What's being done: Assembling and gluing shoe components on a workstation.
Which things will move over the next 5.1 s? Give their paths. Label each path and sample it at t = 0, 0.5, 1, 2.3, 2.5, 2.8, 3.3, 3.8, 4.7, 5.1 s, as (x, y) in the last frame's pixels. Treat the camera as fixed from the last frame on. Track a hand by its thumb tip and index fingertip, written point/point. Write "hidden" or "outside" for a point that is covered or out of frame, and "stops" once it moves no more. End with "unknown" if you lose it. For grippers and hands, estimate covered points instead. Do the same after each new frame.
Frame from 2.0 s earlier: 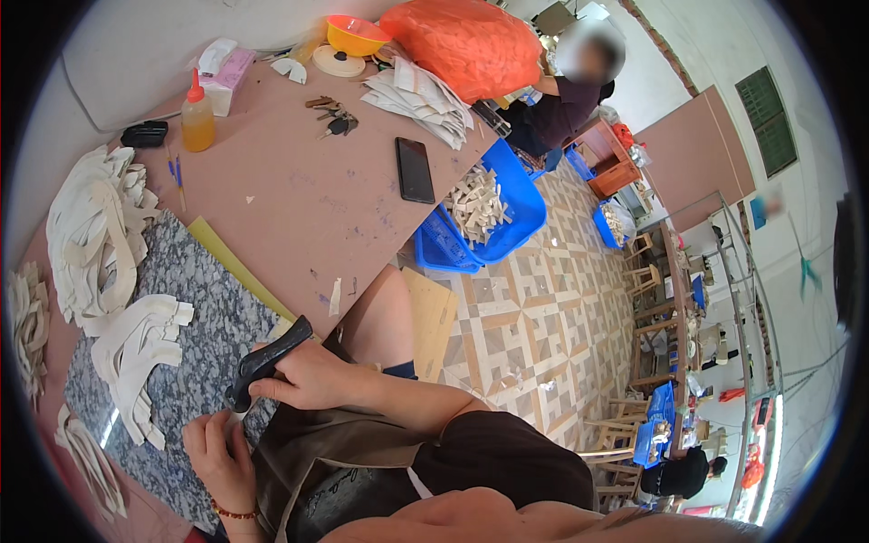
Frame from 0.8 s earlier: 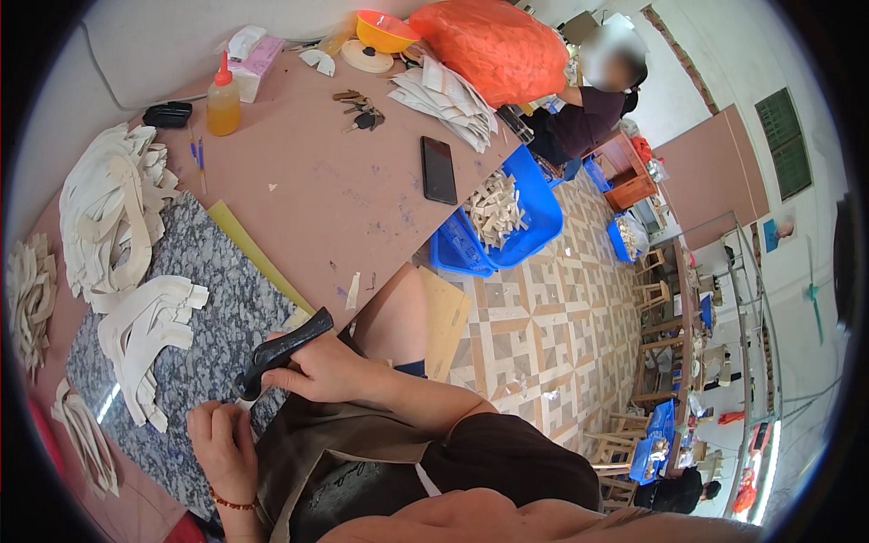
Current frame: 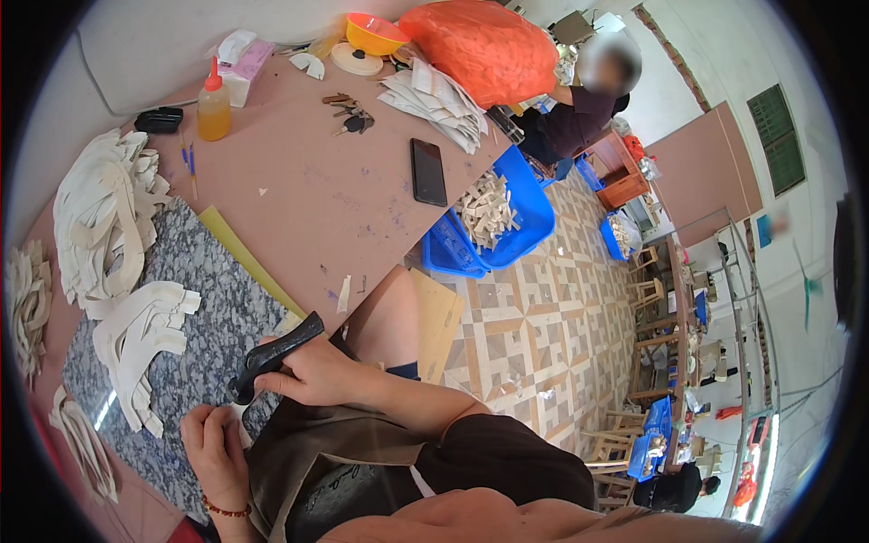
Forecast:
black-headed hammer with wooden handle: (276, 352) (276, 347) (323, 349) (279, 385) (271, 391) (248, 374) (317, 400) (326, 396) (325, 392) (309, 381)
curved white shoe strip: (240, 415) (254, 396) (245, 428) (249, 406) (246, 411) (242, 408) (276, 387) (291, 382) (269, 396) (266, 402)
left hand: (227, 426)/(222, 414) (232, 422)/(229, 407) (232, 419)/(229, 407) (243, 435)/(233, 408) (242, 441)/(232, 413) (232, 444)/(220, 414) (255, 413)/(246, 407) (265, 385)/(255, 381) (257, 413)/(256, 398) (253, 423)/(254, 400)
right hand: (257, 383)/(261, 374) (252, 378)/(259, 357) (260, 404)/(263, 391) (264, 409)/(255, 387) (257, 413)/(248, 393) (235, 407)/(224, 381) (300, 424)/(292, 402) (309, 421)/(304, 398) (308, 419)/(304, 396) (291, 402)/(284, 379)

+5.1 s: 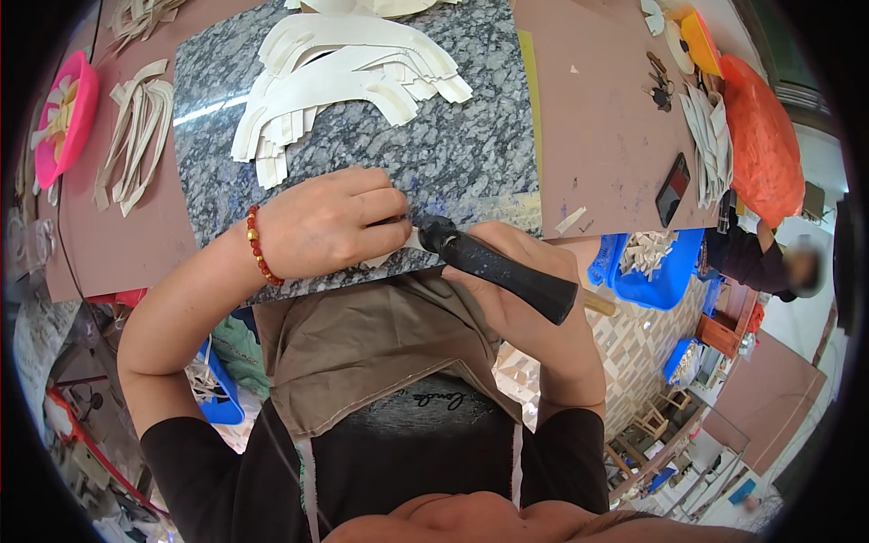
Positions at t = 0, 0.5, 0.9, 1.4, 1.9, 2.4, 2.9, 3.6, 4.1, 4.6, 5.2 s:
black-headed hammer with wooden handle: (497, 269) (491, 268) (483, 266) (486, 261) (485, 262) (479, 254) (462, 270) (463, 272) (462, 277) (470, 280) (461, 269)
curved white shoe strip: (411, 240) (400, 242) (407, 239) (396, 244) (403, 242) (395, 242) (379, 254) (383, 252) hidden hidden hidden
left hand: (374, 247)/(401, 228) (378, 247)/(396, 225) (369, 256)/(395, 233) (364, 258)/(383, 235) (367, 269)/(384, 239) (359, 279)/(377, 247) (357, 271)/(360, 247) (350, 283)/(362, 258) (143, 279)/(158, 236) (143, 339)/(156, 282) unknown
right hand: (454, 269)/(473, 245) (442, 271)/(462, 251) (438, 263)/(461, 242) (434, 262)/(454, 244) (430, 263)/(442, 242) (425, 263)/(442, 237) (415, 277)/(430, 255) (425, 274)/(431, 254) (379, 277)/(384, 264) (350, 269)/(381, 248) (339, 266)/(368, 240)

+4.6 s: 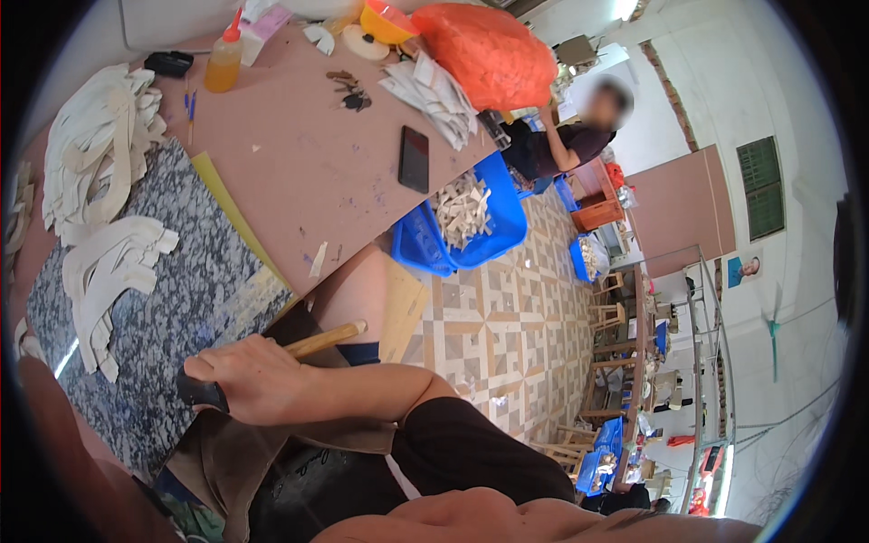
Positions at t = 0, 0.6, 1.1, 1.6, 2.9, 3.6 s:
black-headed hammer with wooden handle: (282, 354) (272, 352) (267, 347) (262, 332) (254, 302) (252, 239)
right hand: (200, 402)/(203, 375) (191, 404)/(194, 376) (199, 389)/(193, 363) (191, 379)/(193, 350) (201, 314)/(203, 295) (259, 225)/(273, 162)

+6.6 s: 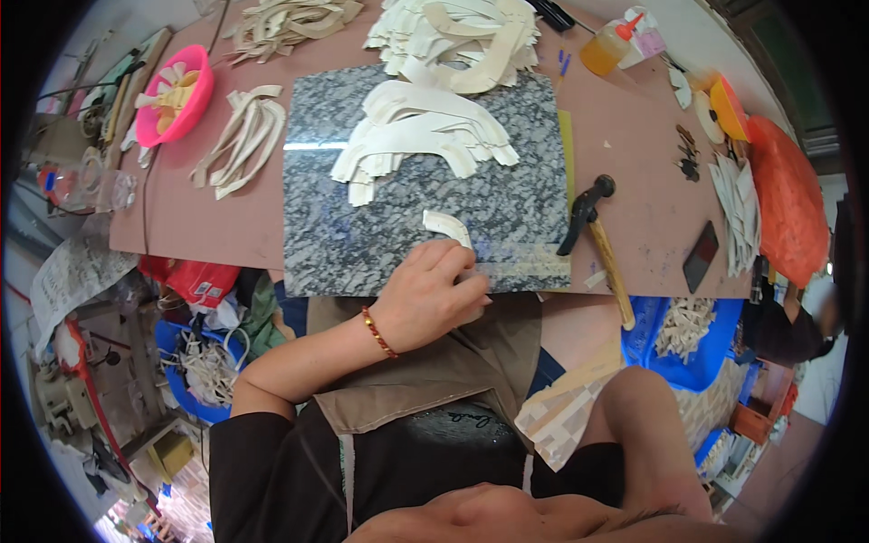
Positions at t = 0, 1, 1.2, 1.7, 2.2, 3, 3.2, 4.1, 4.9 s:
black-headed hammer with wooden handle: (599, 238) (590, 225) (620, 229) (574, 217) (572, 218) (571, 215) (556, 225) (533, 259) (470, 239)
curved white shoe strip: (456, 232) (486, 222) (488, 225) (488, 242) (494, 240) (494, 242) (398, 238) (460, 252) (456, 210)
left hand: (469, 303)/(479, 279) (438, 255)/(474, 255) (460, 280)/(487, 245) (470, 260)/(487, 228) (460, 263)/(494, 238) (473, 265)/(495, 236) (477, 268)/(493, 237) (424, 271)/(444, 252) (413, 270)/(424, 250)

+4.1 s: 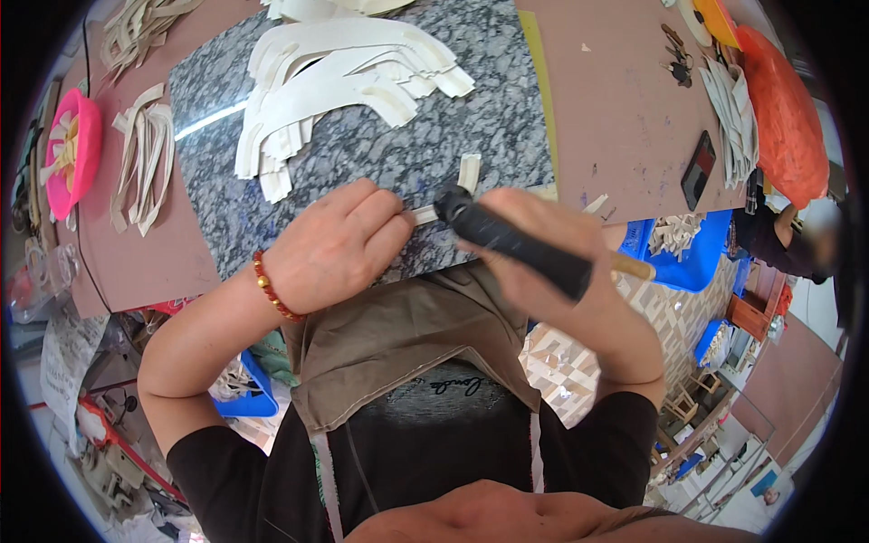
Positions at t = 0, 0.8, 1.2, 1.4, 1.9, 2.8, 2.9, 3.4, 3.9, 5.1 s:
black-headed hammer with wooden handle: (519, 244) (461, 242) (476, 226) (455, 247) (406, 277) (565, 155) (565, 154) (541, 172) (534, 91) (593, 119)
curved white shoe strip: (426, 214) (413, 165) (414, 170) (408, 181) (410, 180) (233, 170) (164, 146) hidden hidden hidden
curved white shoe strip: (337, 34) (337, 34) (337, 34) (337, 34) (337, 34) (337, 34) (337, 34) (309, 52) (286, 68) (303, 102)
left hand: (388, 246)/(408, 219) (375, 245)/(382, 222) (350, 258)/(365, 236) (336, 262)/(352, 242) (326, 256)/(325, 239) (195, 212)/(192, 187) (146, 205)/(144, 187) (389, 53)/(404, 38) (377, 64)/(378, 49) (322, 82)/(336, 48)
right hand: (479, 237)/(486, 218) (429, 238)/(430, 213) (445, 233)/(429, 203) (431, 266)/(416, 232) (393, 267)/(381, 243) (534, 170)/(539, 156) (531, 166)/(536, 155) (495, 176)/(504, 165) (468, 95)/(487, 81) (524, 115)/(532, 95)

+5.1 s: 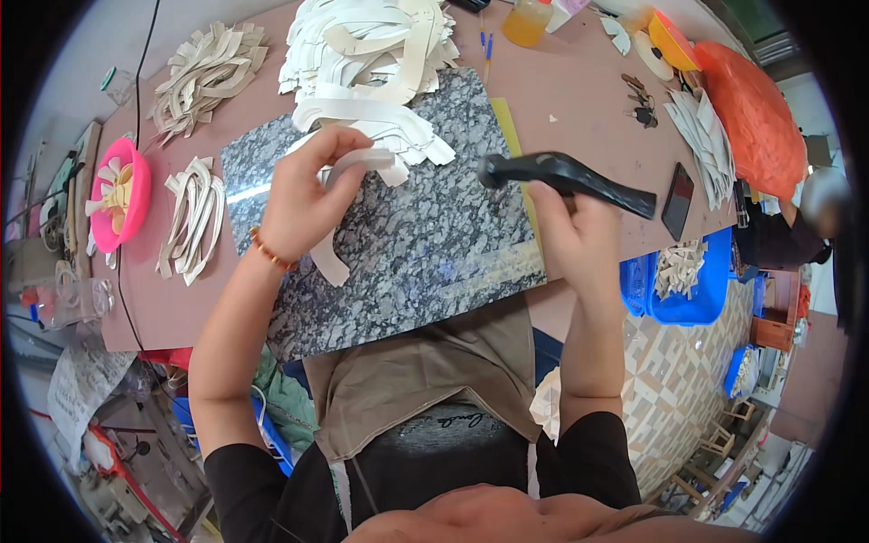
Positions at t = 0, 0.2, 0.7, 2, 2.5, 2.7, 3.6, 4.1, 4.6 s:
black-headed hammer with wooden handle: (570, 178) (580, 230) (525, 268) (509, 251) (495, 247) (502, 247) (490, 249) (486, 251) (478, 257)
curved white shoe strip: (337, 183) (401, 255) (393, 285) (405, 273) (400, 279) (402, 278) (417, 260) (420, 258) (402, 278)
left hand: (354, 167)/(363, 139) (407, 255)/(432, 224) (429, 253)/(453, 238) (410, 260)/(423, 243) (405, 263)/(422, 243) (404, 267)/(414, 244) (406, 288)/(410, 253) (401, 290)/(412, 260) (386, 319)/(392, 291)
right hand: (514, 185)/(520, 167) (544, 241)/(550, 221) (487, 279)/(496, 253) (470, 260)/(480, 235) (463, 255)/(473, 232) (461, 259)/(471, 238) (452, 258)/(461, 239) (444, 260)/(447, 240) (446, 267)/(442, 250)

